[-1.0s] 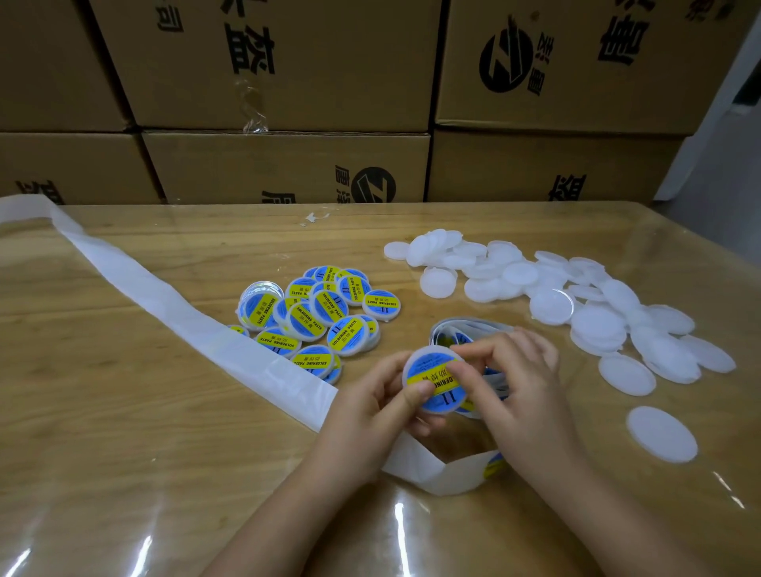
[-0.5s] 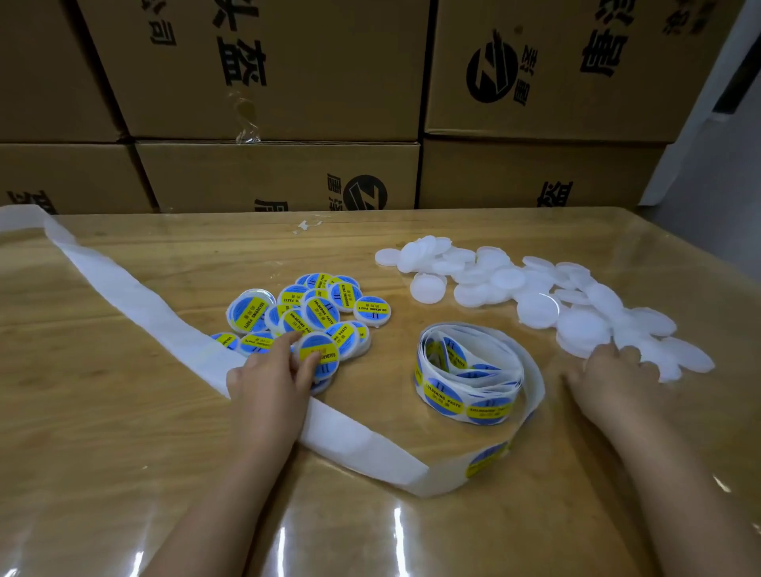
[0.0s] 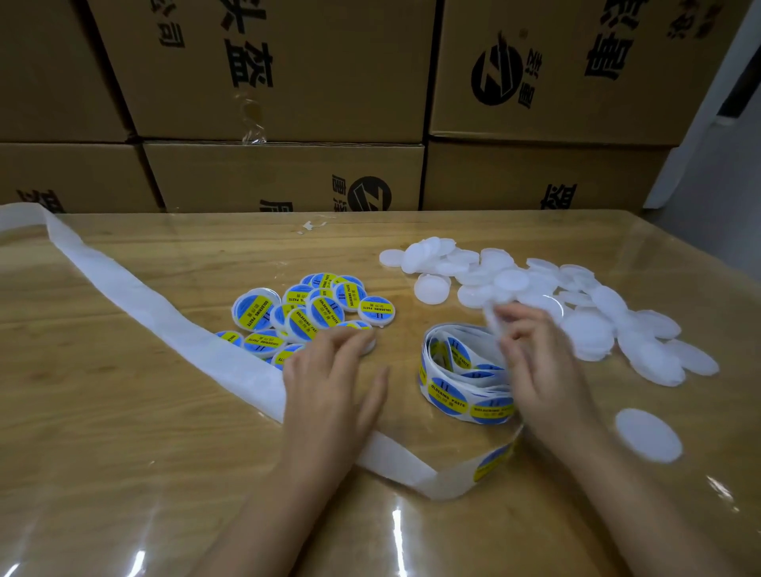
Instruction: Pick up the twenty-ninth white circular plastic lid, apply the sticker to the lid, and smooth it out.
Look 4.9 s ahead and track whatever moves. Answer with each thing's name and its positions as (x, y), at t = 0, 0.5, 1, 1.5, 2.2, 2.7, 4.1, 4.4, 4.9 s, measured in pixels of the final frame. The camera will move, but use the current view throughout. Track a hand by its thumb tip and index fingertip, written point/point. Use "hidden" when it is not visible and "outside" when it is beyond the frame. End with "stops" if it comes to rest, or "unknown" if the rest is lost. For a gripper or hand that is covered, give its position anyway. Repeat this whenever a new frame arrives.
white round plastic lid: (492, 321) (458, 386) (371, 349) (423, 363) (418, 372) (416, 371) (424, 369) stops
sticker roll with trailing white backing strip: (262, 383) (262, 383) (249, 410) (263, 407) (285, 419) (286, 425) (284, 417) stops
round blue and yellow sticker: (493, 462) (493, 462) (426, 434) (412, 442) (401, 450) (411, 451) (431, 370) (431, 371) (426, 367)
left hand: (383, 363)/(370, 328) (439, 385)/(427, 393) (366, 359)/(346, 368) (411, 360)/(391, 377) (401, 364)/(403, 389) (397, 365)/(399, 391) (417, 382)/(427, 380) (421, 384)/(428, 383) (412, 377)/(426, 384)
right hand: (506, 334)/(502, 338) (495, 347)/(480, 344) (429, 412)/(422, 399) (416, 416)/(408, 417) (402, 430)/(388, 415) (405, 416)/(396, 425) (452, 361)/(450, 364) (447, 363)/(448, 363) (457, 351)/(458, 329)

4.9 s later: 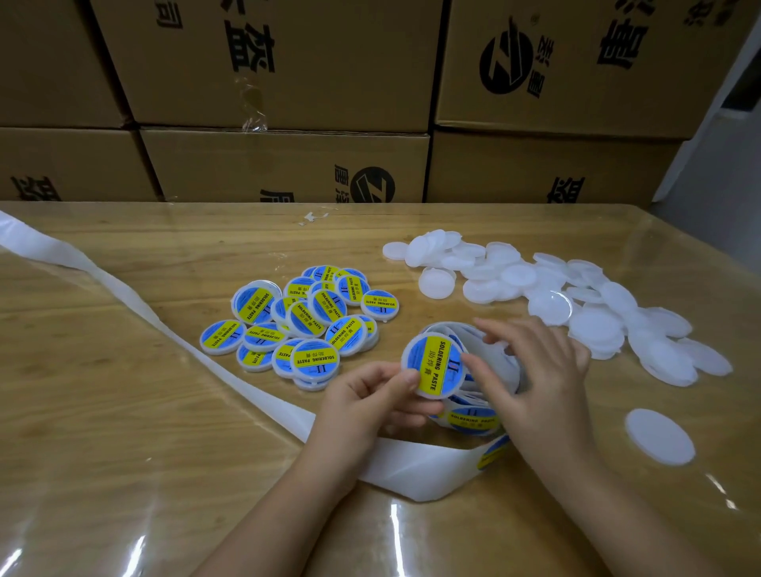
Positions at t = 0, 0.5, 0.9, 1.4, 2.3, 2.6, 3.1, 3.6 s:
white round plastic lid: (433, 365) (413, 372) (410, 354) (440, 383) (407, 358) (406, 379) (376, 378) (305, 324)
round blue and yellow sticker: (434, 365) (421, 358) (411, 353) (445, 383) (407, 358) (406, 379) (376, 378) (305, 324)
left hand: (419, 375)/(433, 382) (405, 360)/(427, 378) (386, 353)/(416, 371) (438, 383)/(424, 390) (386, 324)/(398, 360) (408, 329)/(414, 369) (358, 340)/(378, 353) (298, 340)/(289, 336)
right hand: (466, 349)/(467, 325) (413, 410)/(398, 349) (457, 377)/(429, 347) (430, 384)/(425, 336) (422, 341)/(407, 337) (412, 334)/(423, 358) (416, 358)/(405, 361) (561, 408)/(543, 390)

